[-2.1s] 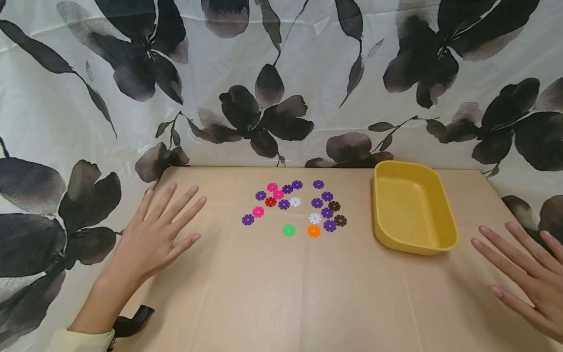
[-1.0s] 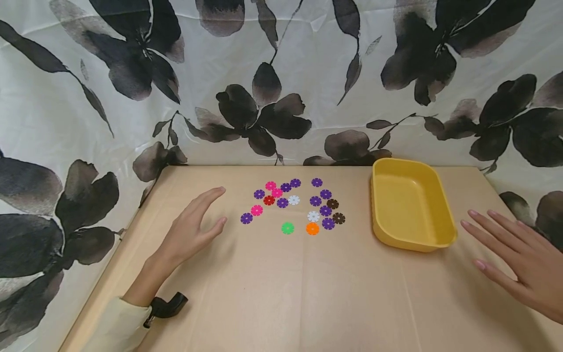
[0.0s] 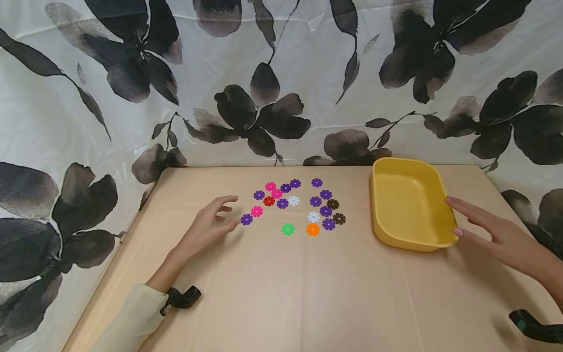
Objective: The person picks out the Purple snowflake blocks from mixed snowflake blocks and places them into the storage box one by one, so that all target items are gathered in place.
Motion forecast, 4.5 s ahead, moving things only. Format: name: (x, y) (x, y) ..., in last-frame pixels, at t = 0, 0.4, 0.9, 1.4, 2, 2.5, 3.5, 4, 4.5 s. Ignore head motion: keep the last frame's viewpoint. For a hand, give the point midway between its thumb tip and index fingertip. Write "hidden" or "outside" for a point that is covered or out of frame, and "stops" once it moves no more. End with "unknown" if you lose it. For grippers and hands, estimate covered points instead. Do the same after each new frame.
purple snowflake block: (246, 219) (246, 219) (246, 219) (247, 219) (246, 221) (243, 216) (252, 209) (261, 204) (277, 201)
left hand: (236, 210) (238, 214) (239, 216) (243, 220) (244, 223) (242, 220) (252, 212) (262, 206) (277, 204)

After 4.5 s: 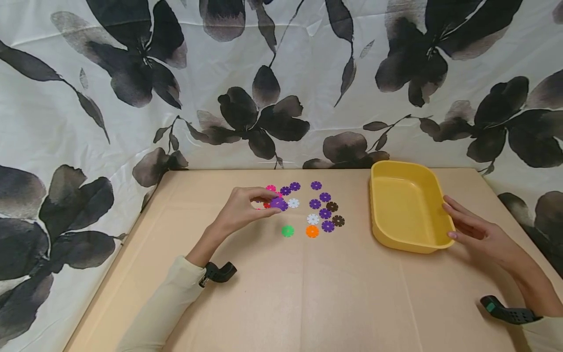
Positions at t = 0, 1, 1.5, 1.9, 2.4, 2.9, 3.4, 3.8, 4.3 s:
purple snowflake block: (277, 202) (299, 194) (306, 193) (315, 193) (327, 199) (338, 195) (345, 191) (348, 191) (357, 191)
left hand: (277, 205) (299, 196) (306, 195) (316, 195) (328, 201) (339, 197) (346, 192) (349, 192) (358, 194)

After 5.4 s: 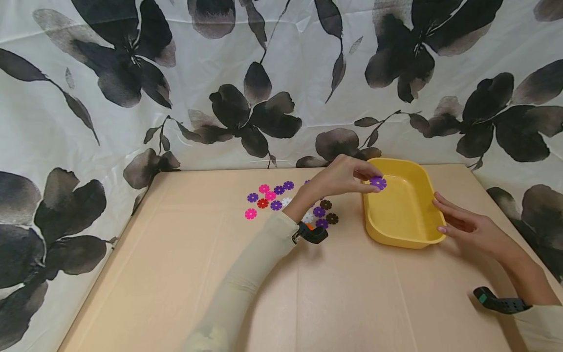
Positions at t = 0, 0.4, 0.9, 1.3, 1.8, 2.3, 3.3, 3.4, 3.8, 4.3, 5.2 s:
purple snowflake block: (378, 183) (387, 180) (396, 171) (397, 167) (403, 169) (410, 172) (412, 209) stops
left hand: (380, 185) (389, 182) (398, 174) (399, 170) (407, 172) (414, 174) (390, 168) (384, 168) (356, 173) (320, 183) (258, 188)

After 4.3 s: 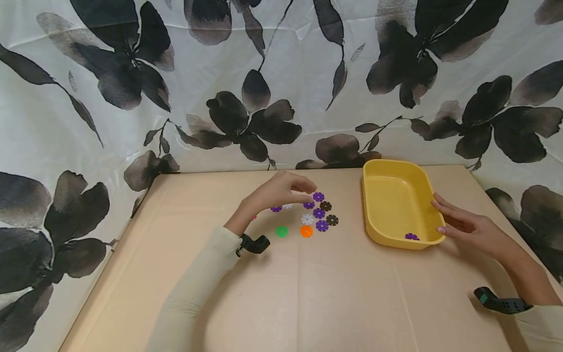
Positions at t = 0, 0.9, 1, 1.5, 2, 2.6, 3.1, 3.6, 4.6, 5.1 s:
purple snowflake block: (252, 200) (252, 200) (252, 200) (252, 200) (252, 200) (250, 193) (253, 190) (262, 190) (279, 190) (283, 190)
left hand: (313, 196) (251, 194) (249, 195) (251, 198) (251, 201) (251, 195) (253, 191) (261, 191) (278, 192) (283, 191)

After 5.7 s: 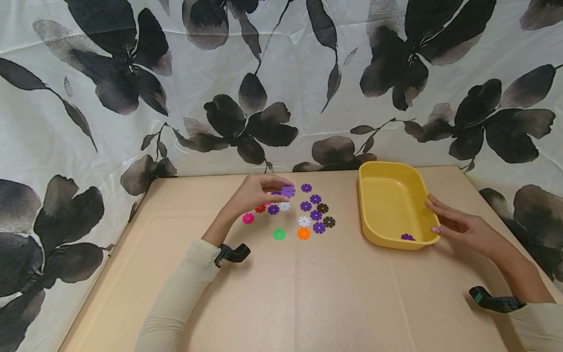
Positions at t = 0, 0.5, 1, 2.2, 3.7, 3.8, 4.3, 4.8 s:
purple snowflake block: (288, 192) (292, 188) (295, 187) (310, 194) (329, 187) (331, 187) (342, 187) (353, 189)
left hand: (287, 192) (293, 189) (295, 189) (311, 195) (331, 189) (332, 188) (344, 188) (355, 189)

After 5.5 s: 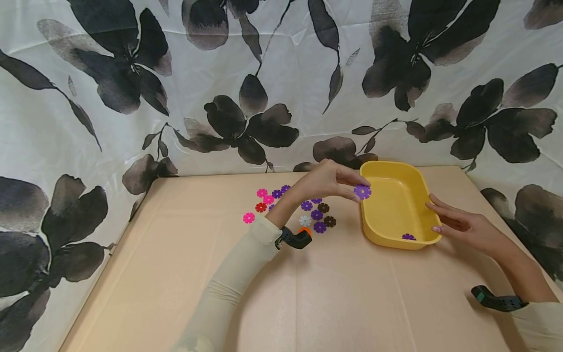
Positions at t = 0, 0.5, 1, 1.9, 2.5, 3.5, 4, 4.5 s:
purple snowflake block: (362, 192) (367, 190) (372, 188) (380, 198) (384, 195) (393, 197) (373, 217) (373, 217)
left hand: (364, 192) (369, 191) (374, 188) (381, 200) (386, 197) (401, 193) (397, 196) (351, 203)

